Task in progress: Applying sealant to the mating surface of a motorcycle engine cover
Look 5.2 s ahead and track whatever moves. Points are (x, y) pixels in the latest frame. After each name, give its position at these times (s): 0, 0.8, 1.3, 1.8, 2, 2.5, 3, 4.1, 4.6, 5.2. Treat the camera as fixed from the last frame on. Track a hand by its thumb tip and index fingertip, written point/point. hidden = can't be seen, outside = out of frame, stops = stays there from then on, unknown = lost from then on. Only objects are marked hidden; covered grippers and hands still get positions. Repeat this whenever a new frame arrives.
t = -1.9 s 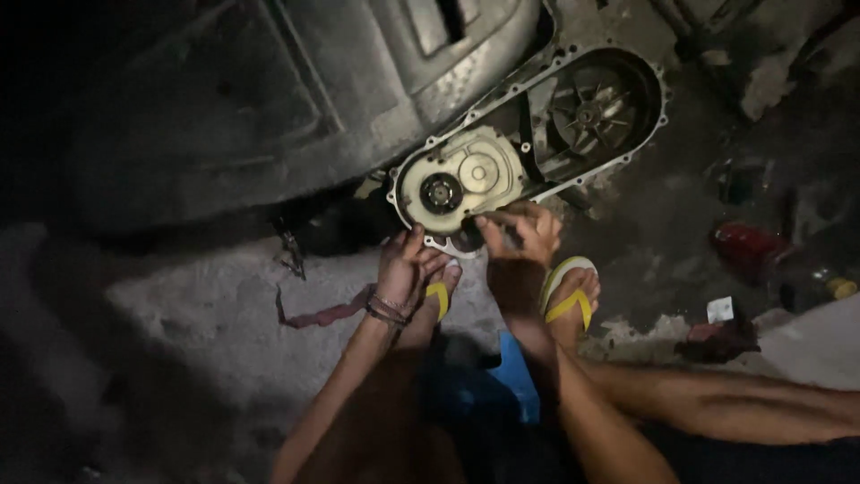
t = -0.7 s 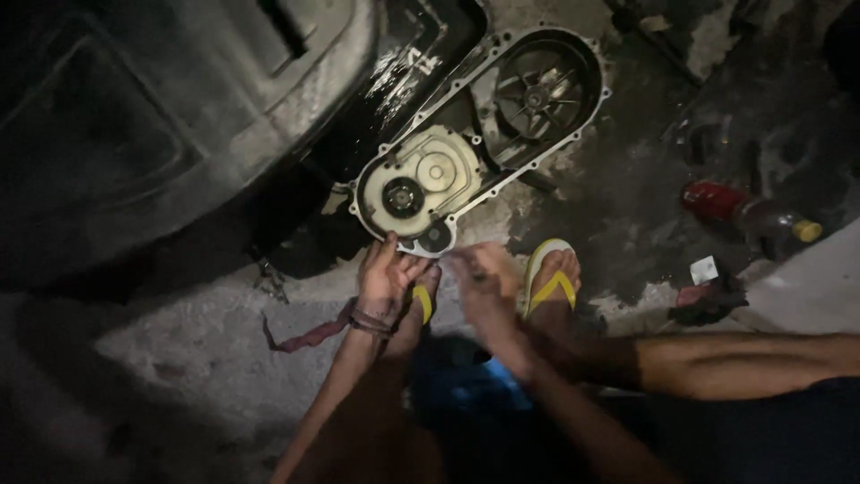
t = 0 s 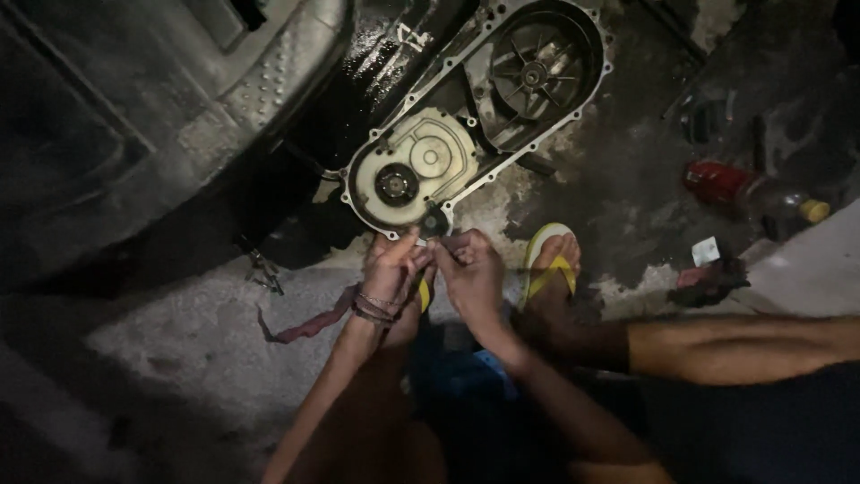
small thin metal blade: (435, 243) (449, 241) (450, 244) (450, 249) (468, 258) (441, 205) (443, 209) (445, 232) (446, 232) (453, 222)
right hand: (438, 242)/(448, 249) (443, 244)/(452, 249) (443, 245)/(453, 250) (447, 253)/(457, 254) (470, 248)/(476, 245) (447, 218)/(441, 208) (448, 225)/(443, 218) (452, 244)/(442, 238) (456, 247)/(446, 239) (464, 241)/(444, 223)

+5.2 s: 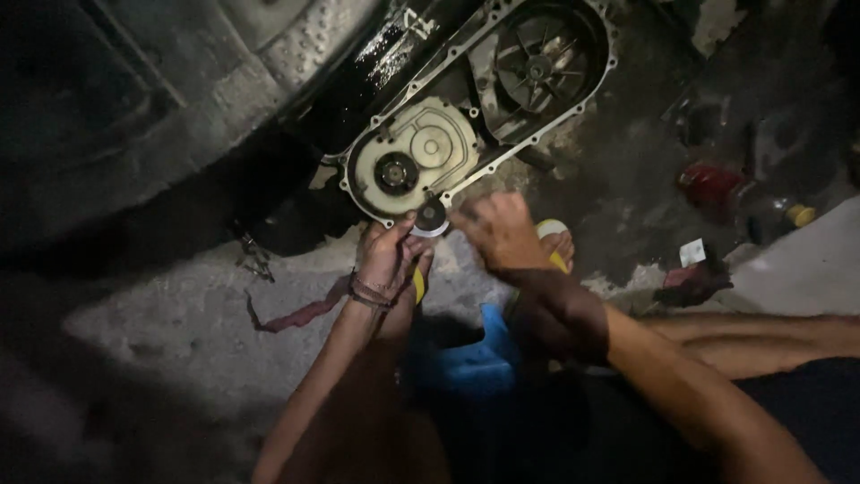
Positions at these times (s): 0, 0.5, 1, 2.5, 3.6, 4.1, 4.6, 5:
small thin metal blade: (454, 212) (453, 209) (460, 216) (451, 271) (435, 211) (438, 208) (447, 210) (449, 227)
left hand: (413, 213)/(407, 215) (414, 207)/(416, 213) (413, 212)/(403, 219) (446, 279)/(436, 262) (436, 248)/(424, 237) (435, 248)/(423, 240) (438, 246)/(426, 239) (411, 233)/(422, 238)
right hand: (465, 232)/(445, 213) (459, 226)/(452, 207) (450, 229)/(455, 210) (477, 286)/(472, 268) (451, 227)/(447, 227) (458, 226)/(444, 219) (472, 231)/(452, 222) (462, 246)/(450, 237)

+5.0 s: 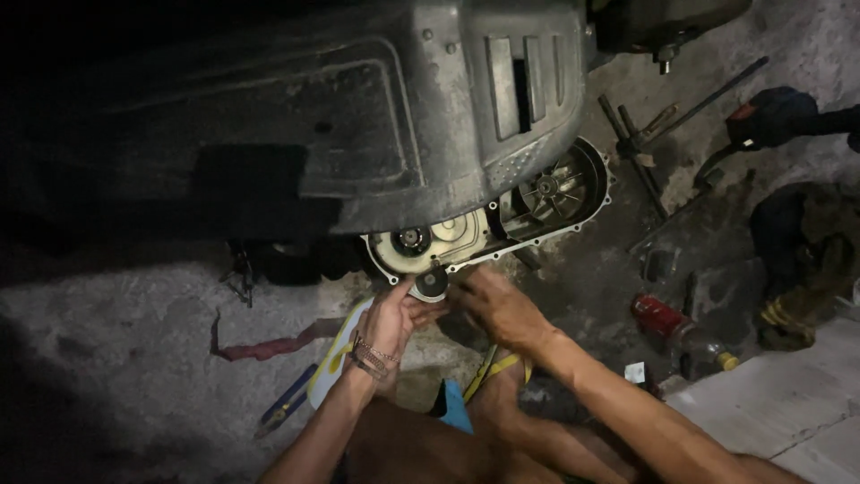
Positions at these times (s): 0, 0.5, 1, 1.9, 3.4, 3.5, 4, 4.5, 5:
small thin metal blade: (456, 284) (452, 281) (441, 296) (451, 292) (417, 293) (411, 288) (428, 293) (413, 274) (431, 288)
left hand: (410, 277)/(414, 284) (406, 276)/(410, 286) (412, 271)/(409, 282) (408, 269)/(413, 281) (368, 268)/(401, 278) (365, 271)/(388, 278) (361, 262)/(421, 280) (359, 266)/(415, 285) (365, 261)/(418, 276)
right hand: (463, 303)/(452, 293) (454, 305)/(448, 294) (444, 316)/(439, 303) (453, 308)/(446, 292) (432, 315)/(424, 309) (423, 311)/(418, 305) (443, 315)/(436, 304) (422, 297)/(410, 288) (464, 311)/(460, 292)

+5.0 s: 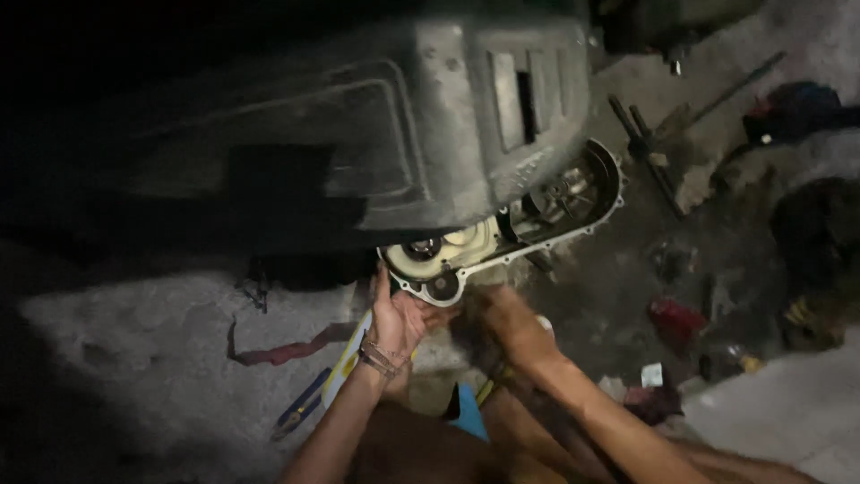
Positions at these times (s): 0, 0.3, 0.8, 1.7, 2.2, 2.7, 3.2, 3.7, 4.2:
small thin metal blade: (444, 291) (455, 299) (490, 264) (561, 230) (513, 160) hidden hidden hidden hidden
left hand: (379, 266)/(431, 280) (430, 274)/(438, 283) (433, 274)/(439, 280) (423, 323)/(429, 332) (429, 279)/(411, 289) (433, 275)/(421, 301) (434, 284)/(422, 302) (430, 279)/(421, 296) (429, 282)/(413, 273)
right hand: (478, 314)/(474, 295) (472, 311)/(463, 294) (495, 278)/(498, 277) (567, 235)/(568, 226) (511, 163)/(515, 157) (452, 192)/(460, 188) (459, 215)/(465, 203) (463, 213)/(468, 197) (494, 176)/(504, 169)

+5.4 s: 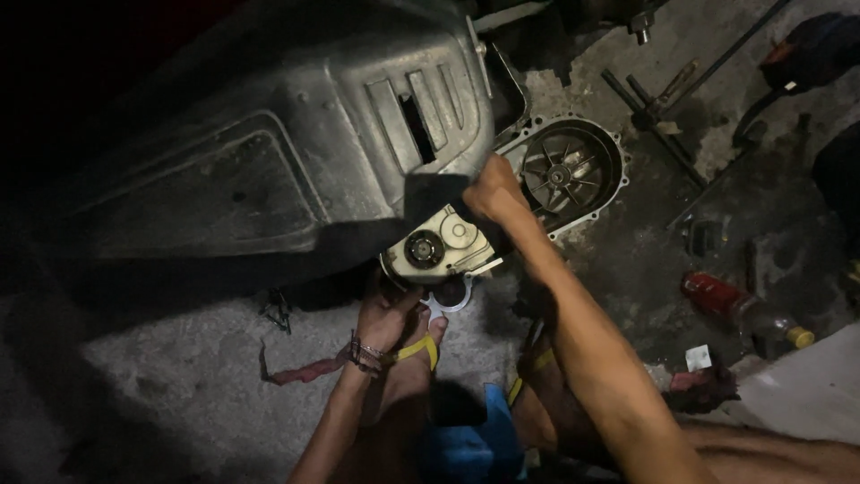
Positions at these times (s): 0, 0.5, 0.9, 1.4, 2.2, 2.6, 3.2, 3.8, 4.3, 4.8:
small thin metal blade: hidden hidden (438, 187) (447, 191) (441, 191) (455, 174) (450, 172) (454, 167) (369, 235) (366, 236)
left hand: (429, 288)/(422, 297) (421, 286)/(405, 281) (439, 286)/(410, 291) (420, 294)/(396, 270) (430, 289)/(391, 263) (421, 289)/(385, 263) (414, 285)/(378, 262) (420, 286)/(378, 262) (413, 288)/(383, 264) (415, 286)/(385, 261)
right hand: (468, 194)/(470, 179) (451, 177)/(458, 166) (448, 183)/(451, 178) (452, 185)/(452, 184) (437, 191)/(448, 186) (451, 176)/(463, 174) (443, 177)/(459, 171) (447, 176)/(461, 171) (374, 237)/(379, 225) (372, 240)/(379, 233)

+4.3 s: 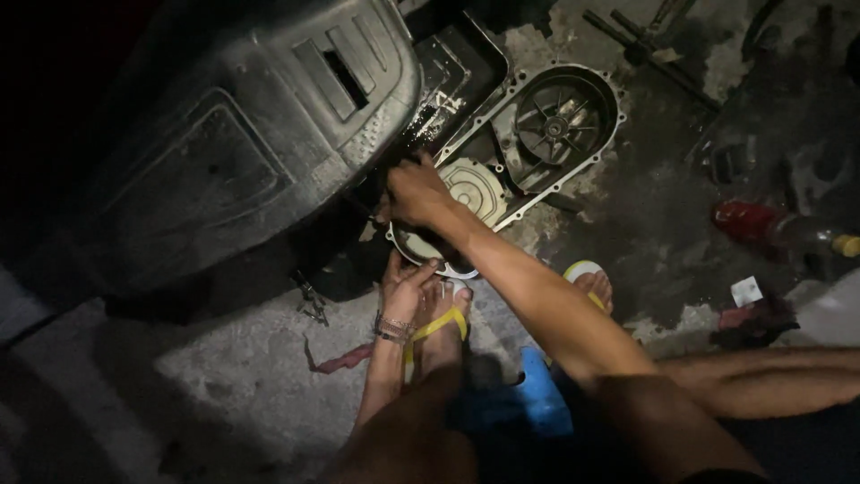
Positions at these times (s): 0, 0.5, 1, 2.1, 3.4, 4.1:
left hand: (434, 262)/(403, 245) (435, 259)/(404, 241) (434, 265)/(403, 247) (447, 260)/(421, 243) (449, 259)/(438, 267) (437, 267)/(434, 275)
right hand: (386, 217)/(390, 204) (385, 220)/(391, 212) (394, 202)/(399, 200) (418, 180)/(431, 163) (533, 90)/(537, 87) (506, 118)/(506, 102)

